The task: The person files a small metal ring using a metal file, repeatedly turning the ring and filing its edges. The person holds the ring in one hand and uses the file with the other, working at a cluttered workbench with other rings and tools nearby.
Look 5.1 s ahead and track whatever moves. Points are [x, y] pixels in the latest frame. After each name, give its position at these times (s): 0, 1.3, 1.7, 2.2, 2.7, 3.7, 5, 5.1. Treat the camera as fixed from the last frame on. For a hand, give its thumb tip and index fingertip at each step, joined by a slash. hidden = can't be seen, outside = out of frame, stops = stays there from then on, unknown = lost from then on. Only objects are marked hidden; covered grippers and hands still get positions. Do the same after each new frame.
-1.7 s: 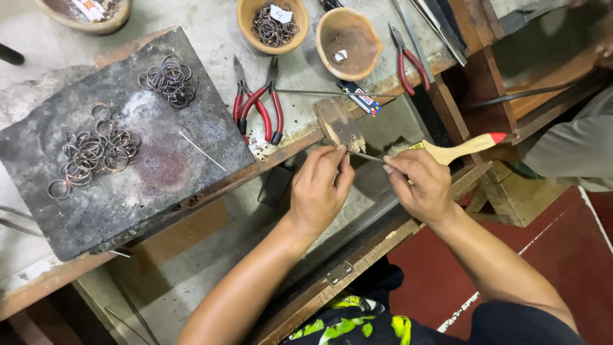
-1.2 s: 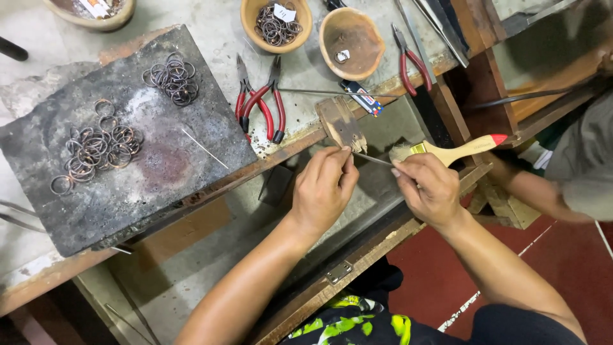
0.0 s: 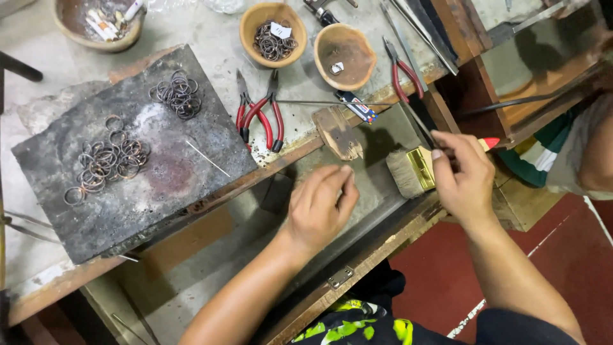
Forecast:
flat metal file: [421, 127] [382, 163] [360, 155] [349, 162] [353, 163] [334, 149] [347, 157] [346, 157]
left hand: [350, 175]/[350, 170] [355, 186]/[349, 171] [339, 165]/[331, 156] stops
right hand: [438, 148]/[432, 134] [395, 186]/[375, 173] [377, 178]/[370, 160] [373, 186]/[363, 172] [378, 186]/[368, 172] [361, 170]/[351, 159] [371, 177]/[361, 165] [371, 176]/[360, 165]

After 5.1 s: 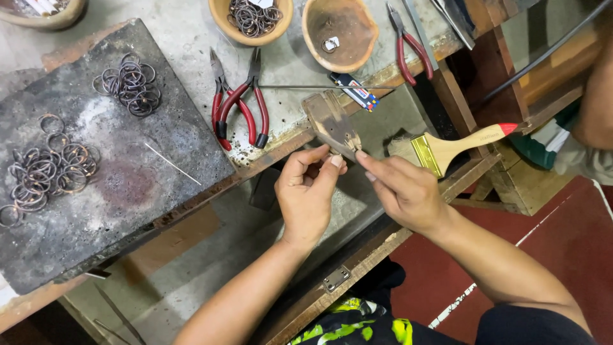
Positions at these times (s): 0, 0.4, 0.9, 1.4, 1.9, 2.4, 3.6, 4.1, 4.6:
flat metal file: [343, 149] [340, 149] [338, 148] [342, 149] [340, 137] [333, 133] [374, 154] [373, 163] [365, 158]
right hand: [370, 171]/[359, 159] [368, 172]/[355, 160] [368, 170]/[355, 158] [369, 173]/[358, 160] [368, 165]/[358, 151] [363, 159]/[350, 145] [391, 171]/[385, 161] [402, 173]/[394, 169] [392, 165]/[382, 164]

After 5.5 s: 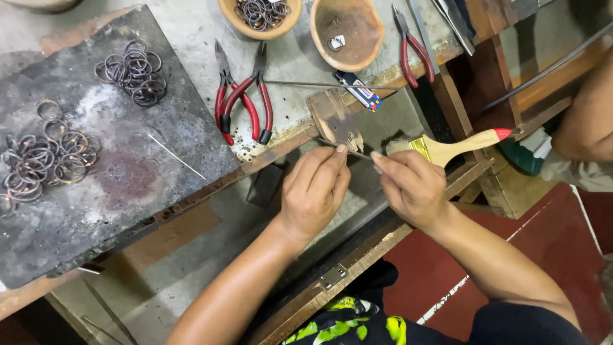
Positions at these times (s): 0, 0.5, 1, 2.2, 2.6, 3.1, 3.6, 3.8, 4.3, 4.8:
flat metal file: [354, 153] [374, 162] [370, 161] [363, 157] [393, 166] [374, 164] [379, 154] [373, 159] [354, 149] [359, 128]
left hand: [342, 153]/[348, 149] [345, 155]/[351, 153] [340, 155]/[340, 148] [339, 155]/[340, 150] [341, 158]/[338, 153] [338, 157]/[330, 149] stops
right hand: [383, 165]/[373, 160] [403, 175]/[396, 170] [398, 172]/[388, 168] [393, 167]/[381, 163] [415, 181]/[409, 174] [398, 179]/[392, 172] [396, 171]/[392, 158] [391, 182]/[389, 169] [373, 169]/[367, 156] [376, 150]/[372, 130]

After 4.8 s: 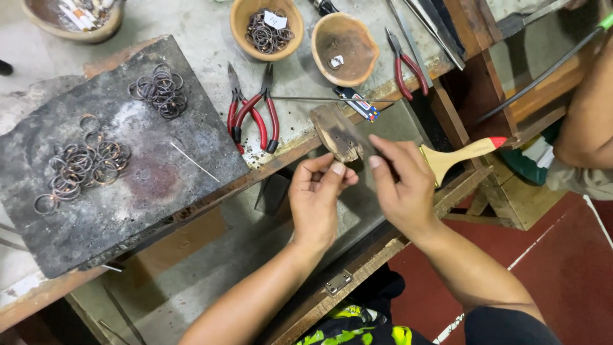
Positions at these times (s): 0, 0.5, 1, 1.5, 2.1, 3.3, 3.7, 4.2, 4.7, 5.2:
flat metal file: [358, 136] [424, 162] [419, 159] [426, 165] [431, 159] [428, 150] [435, 165] [429, 159] [435, 159] [403, 142]
small metal ring: [338, 160] [371, 197] [369, 197] [376, 210] [376, 198] [377, 197] [374, 195] [372, 195] [372, 202] [374, 195]
left hand: [339, 167]/[332, 155] [367, 205]/[364, 181] [366, 208]/[355, 200] [372, 216]/[370, 216] [376, 210]/[365, 197] [374, 206]/[369, 189] [369, 204]/[370, 183] [367, 199]/[363, 180] [371, 205]/[374, 208] [378, 204]/[371, 188]
right hand: [375, 156]/[370, 137] [380, 205]/[375, 196] [383, 201]/[372, 198] [385, 206]/[373, 207] [388, 203]/[377, 206] [392, 188]/[375, 199] [385, 203]/[371, 196] [380, 199]/[373, 188] [381, 200]/[371, 191] [375, 184]/[362, 184]

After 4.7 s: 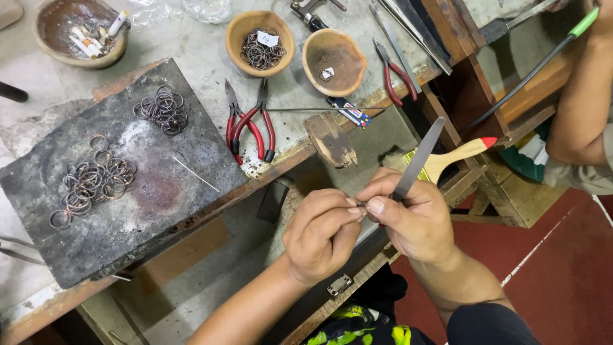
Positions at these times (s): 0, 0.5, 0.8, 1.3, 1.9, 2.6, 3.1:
flat metal file: [418, 161] [389, 147] [379, 151] [359, 167] [348, 177] [341, 169] [337, 163]
small metal ring: [361, 204] [363, 198] [352, 188] [333, 174] stops
left hand: [360, 207]/[362, 210] [366, 206]/[358, 191] [348, 194]/[346, 182] [332, 178]/[329, 172] [332, 172]/[329, 169] stops
right hand: [370, 202]/[360, 194] [364, 187]/[353, 189] [357, 182]/[348, 181] [374, 187]/[366, 159] [376, 210]/[367, 197] [370, 199]/[358, 186] [363, 194]/[352, 182]

